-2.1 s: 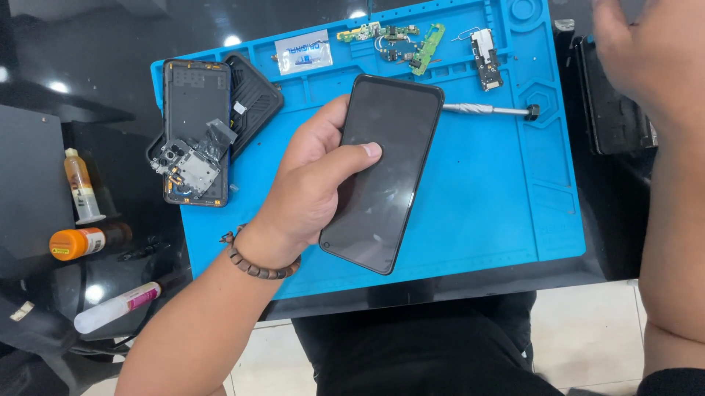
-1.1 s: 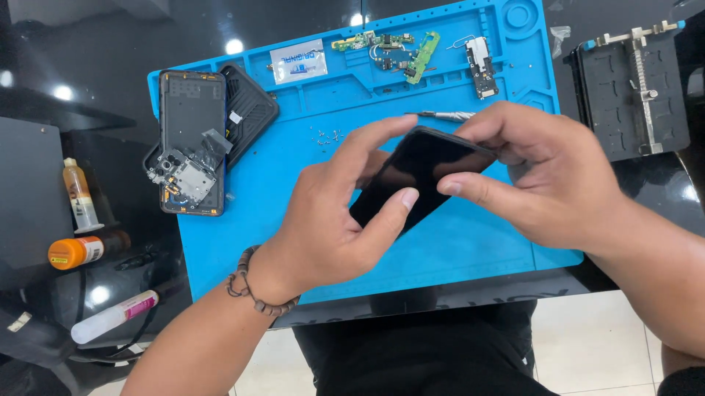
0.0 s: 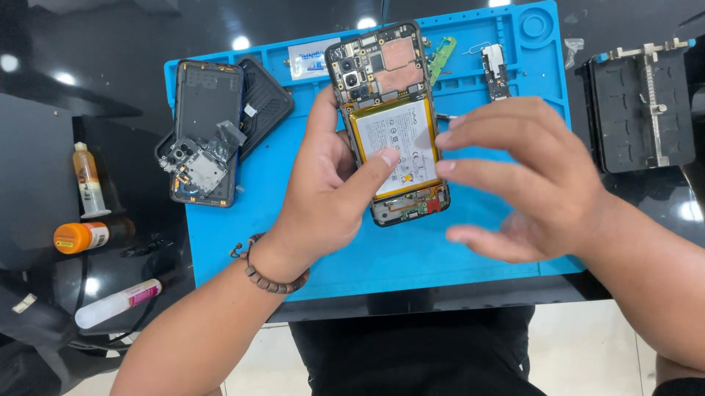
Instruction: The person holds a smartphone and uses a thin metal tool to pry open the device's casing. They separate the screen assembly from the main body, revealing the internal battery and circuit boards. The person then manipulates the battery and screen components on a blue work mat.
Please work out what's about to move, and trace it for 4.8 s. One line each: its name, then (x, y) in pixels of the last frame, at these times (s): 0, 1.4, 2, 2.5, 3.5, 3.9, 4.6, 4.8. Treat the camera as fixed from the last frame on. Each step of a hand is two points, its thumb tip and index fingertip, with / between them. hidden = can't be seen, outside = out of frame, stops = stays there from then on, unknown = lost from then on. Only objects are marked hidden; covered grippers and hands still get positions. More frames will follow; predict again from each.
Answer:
phone body with exposed battery and circuit board: (389, 126) (433, 165) (372, 116) (385, 129) (406, 152) stops
left hand: (395, 151)/(376, 84) (435, 191)/(427, 121) (377, 137)/(339, 73) (390, 146)/(358, 75) (412, 166)/(387, 84) stops
right hand: (447, 225)/(447, 167) (468, 145)/(473, 140) (456, 174)/(460, 154) (447, 203)/(442, 192) (459, 206)/(438, 221) (461, 205)/(441, 218) (452, 204)/(440, 220) (451, 204)/(440, 220)

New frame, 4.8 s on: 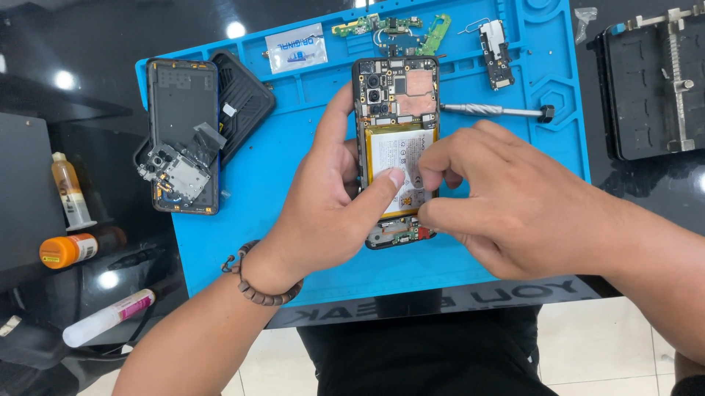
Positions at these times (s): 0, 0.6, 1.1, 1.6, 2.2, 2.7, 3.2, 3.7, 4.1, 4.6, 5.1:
phone body with exposed battery and circuit board: (397, 152) (391, 147) (370, 125) (368, 125) (394, 110) (393, 121) (423, 130) (431, 138) (423, 135) (416, 130) (413, 125)
phone screen panel with gold backing: hidden hidden hidden hidden hidden (390, 125) (422, 134) (430, 144) (420, 145) (412, 143) (413, 141)
left hand: (402, 169)/(371, 76) (393, 163)/(364, 71) (378, 156)/(321, 65) (373, 151)/(325, 65) (399, 186)/(337, 75) (404, 181)/(314, 67) (408, 191)/(346, 97) (407, 192)/(354, 114) (398, 187)/(346, 123) (394, 185)/(339, 126) (405, 179)/(372, 138)
right hand: (447, 206)/(436, 224) (453, 220)/(440, 219) (437, 207)/(441, 158) (456, 195)/(445, 150) (420, 215)/(437, 90) (456, 207)/(416, 112) (490, 180)/(415, 147) (503, 174)/(420, 150) (488, 178)/(412, 154) (484, 175)/(416, 152) (484, 175)/(419, 151)

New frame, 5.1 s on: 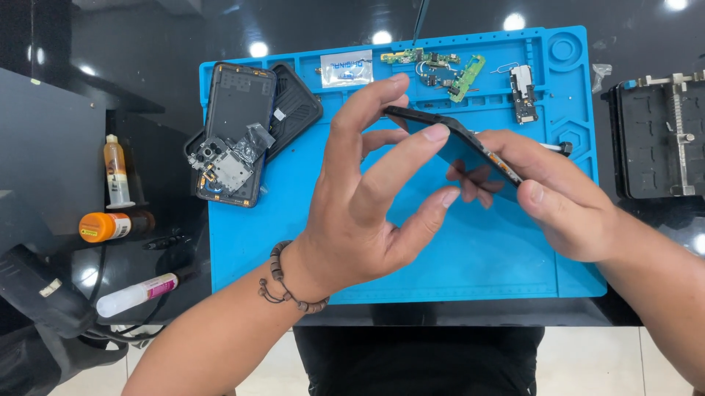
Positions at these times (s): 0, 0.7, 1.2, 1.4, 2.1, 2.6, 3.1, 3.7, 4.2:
phone body with exposed battery and circuit board: (463, 140) (462, 138) (463, 143) (456, 145) (446, 159) (458, 163) stops
phone screen panel with gold backing: (460, 153) (458, 148) (458, 146) (453, 148) (443, 165) (454, 174) stops
left hand: (450, 185)/(439, 142) (448, 185)/(438, 139) (438, 173)/(430, 131) (437, 177)/(423, 135) (437, 177)/(406, 148) (434, 174)/(400, 148) (429, 169)/(393, 150) stops
right hand: (523, 187)/(455, 166) (515, 192)/(455, 153) (506, 194)/(462, 148) (504, 191)/(454, 151) (494, 191)/(451, 152) (490, 195)/(452, 151) (485, 194)/(453, 146) stops

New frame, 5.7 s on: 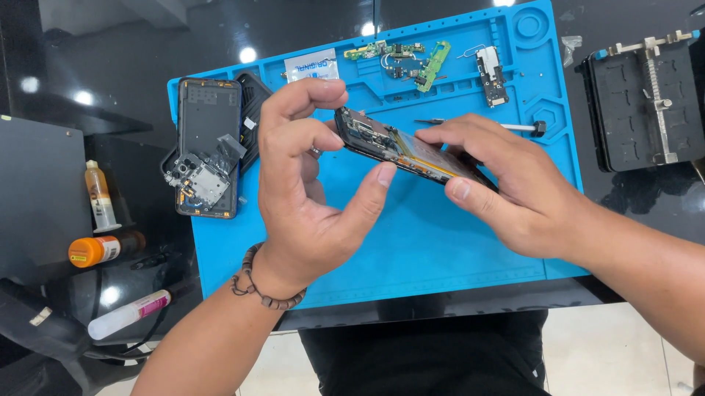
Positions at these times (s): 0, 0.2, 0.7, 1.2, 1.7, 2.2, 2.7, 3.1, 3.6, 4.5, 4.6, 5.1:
phone body with exposed battery and circuit board: (414, 153) (414, 153) (411, 153) (412, 153) (419, 142) (434, 129) (443, 127) (435, 122) (424, 134) (424, 129) (419, 140) (418, 149)
phone screen panel with gold backing: (410, 168) (410, 167) (408, 170) (407, 174) (403, 164) (400, 158) (399, 163) (404, 156) (390, 163) (390, 155) (388, 160) (392, 173)
left hand: (382, 166)/(337, 144) (384, 167)/(337, 142) (383, 166)/(335, 149) (383, 171)/(326, 128) (386, 171)/(328, 95) (385, 180)/(324, 93) (387, 196)/(319, 95) (386, 190)/(316, 96) (382, 186)/(317, 89) (410, 197)/(335, 81) (410, 195)/(337, 78) (413, 192)/(347, 77)
right hand: (453, 183)/(421, 137) (453, 183)/(419, 138) (449, 183)/(420, 139) (448, 187)/(420, 139) (454, 184)/(430, 124) (470, 186)/(454, 110) (483, 193)/(472, 100) (487, 180)/(467, 93) (453, 208)/(465, 96) (453, 212)/(457, 109) (448, 218)/(446, 120) (442, 221)/(436, 132)

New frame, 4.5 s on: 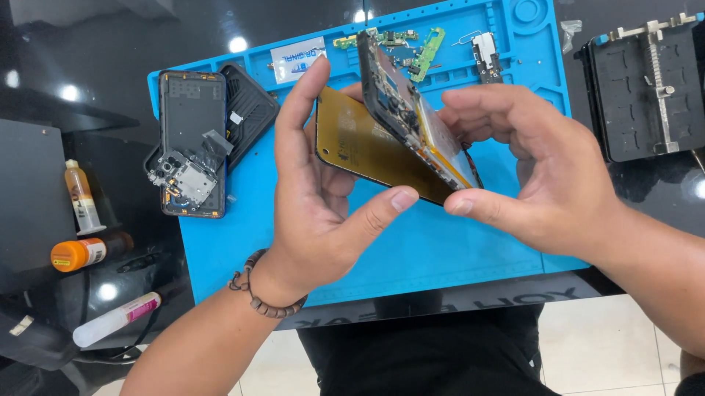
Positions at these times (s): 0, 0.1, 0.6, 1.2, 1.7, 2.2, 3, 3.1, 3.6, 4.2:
phone body with exposed battery and circuit board: (419, 123) (413, 135) (410, 144) (426, 111) (454, 88) (442, 86) (387, 208) (382, 220) (393, 208) (468, 187)
phone screen panel with gold backing: (383, 151) (381, 155) (386, 169) (397, 156) (396, 162) (393, 196) (395, 213) (394, 206) (376, 184) (378, 190)
left hand: (405, 195)/(323, 71) (405, 193)/(326, 68) (409, 190)/(335, 66) (405, 194)/(331, 66) (393, 202)/(332, 59) (365, 230)/(351, 81) (363, 234)/(362, 105) (364, 220)/(351, 100) (353, 185)/(325, 94) (409, 264)/(328, 201)
right hand: (451, 209)/(453, 100) (445, 215)/(442, 111) (439, 218)/(432, 124) (479, 175)/(439, 116) (517, 145)/(457, 106) (485, 138)/(459, 91) (438, 198)/(421, 165) (418, 201)/(415, 168) (416, 236)/(407, 164) (497, 207)/(557, 197)

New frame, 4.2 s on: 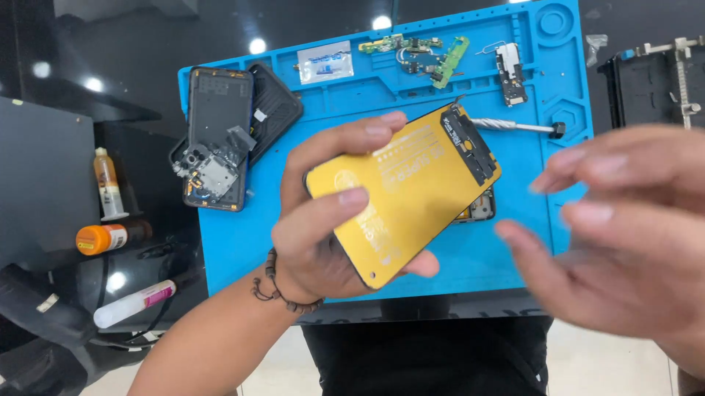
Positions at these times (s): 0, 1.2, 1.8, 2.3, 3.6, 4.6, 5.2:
phone screen panel with gold backing: (403, 192) (429, 200) (427, 205) (430, 199) (426, 192) (429, 190) (447, 203)
left hand: (428, 265)/(358, 199) (405, 252)/(396, 179) (419, 243)/(401, 174) (417, 228)/(404, 178) (458, 252)/(398, 180) (424, 197)/(403, 156) (429, 199)/(410, 153)
right hand: (513, 217)/(576, 209) (497, 263)/(554, 221) (479, 232)/(500, 236) (490, 226)/(490, 239) (467, 236)/(477, 220) (481, 219)/(488, 211) (487, 221)/(485, 223)

